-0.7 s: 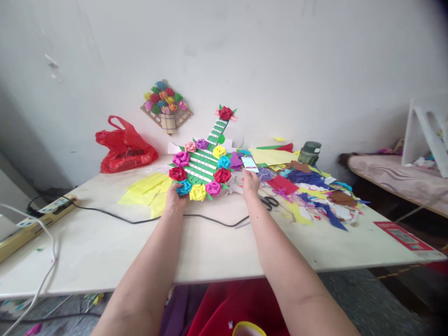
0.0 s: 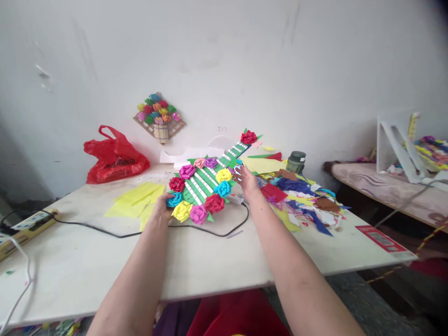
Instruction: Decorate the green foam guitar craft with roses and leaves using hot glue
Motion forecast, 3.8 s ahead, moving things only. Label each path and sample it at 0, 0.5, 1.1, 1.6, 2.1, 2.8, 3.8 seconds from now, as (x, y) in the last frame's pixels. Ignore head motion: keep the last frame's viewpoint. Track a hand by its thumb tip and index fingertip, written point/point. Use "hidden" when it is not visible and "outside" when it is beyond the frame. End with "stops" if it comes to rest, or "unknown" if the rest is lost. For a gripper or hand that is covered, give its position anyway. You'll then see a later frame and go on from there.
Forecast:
left hand: (175, 197)/(179, 189) (176, 198)/(179, 189) (177, 198)/(179, 189) (181, 198)/(184, 189) (174, 195)/(175, 189) (180, 181)/(177, 172) (228, 191)/(230, 192)
right hand: (245, 166)/(238, 167) (238, 167)/(237, 171) (235, 169)/(237, 175) (235, 163)/(233, 168) (239, 164)/(237, 167) (238, 173)/(237, 172) (234, 179)/(235, 178)

